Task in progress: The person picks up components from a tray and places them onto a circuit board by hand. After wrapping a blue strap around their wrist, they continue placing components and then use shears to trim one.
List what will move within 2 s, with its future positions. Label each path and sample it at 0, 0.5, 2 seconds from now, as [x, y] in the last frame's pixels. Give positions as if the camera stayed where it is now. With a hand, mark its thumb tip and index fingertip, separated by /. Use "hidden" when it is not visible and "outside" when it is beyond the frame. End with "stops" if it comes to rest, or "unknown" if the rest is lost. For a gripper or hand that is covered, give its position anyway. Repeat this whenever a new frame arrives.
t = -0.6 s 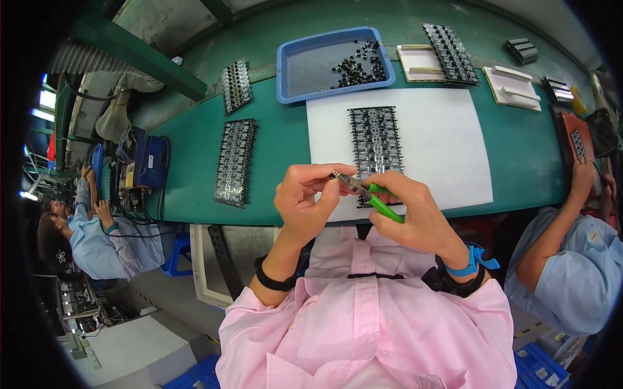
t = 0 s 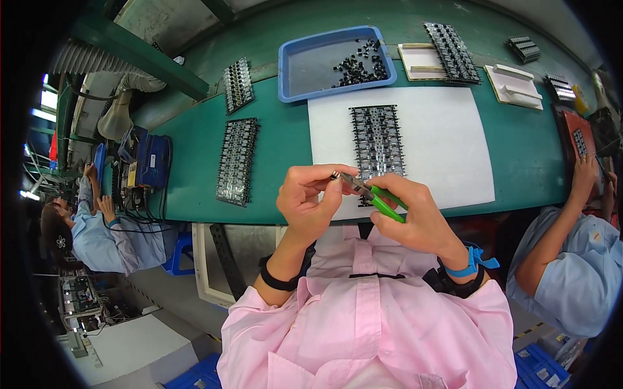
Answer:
green-handled shears: [373, 196] [372, 197] [431, 153]
right hand: [377, 217]/[370, 188] [376, 219]/[367, 195] [430, 169]/[425, 153]

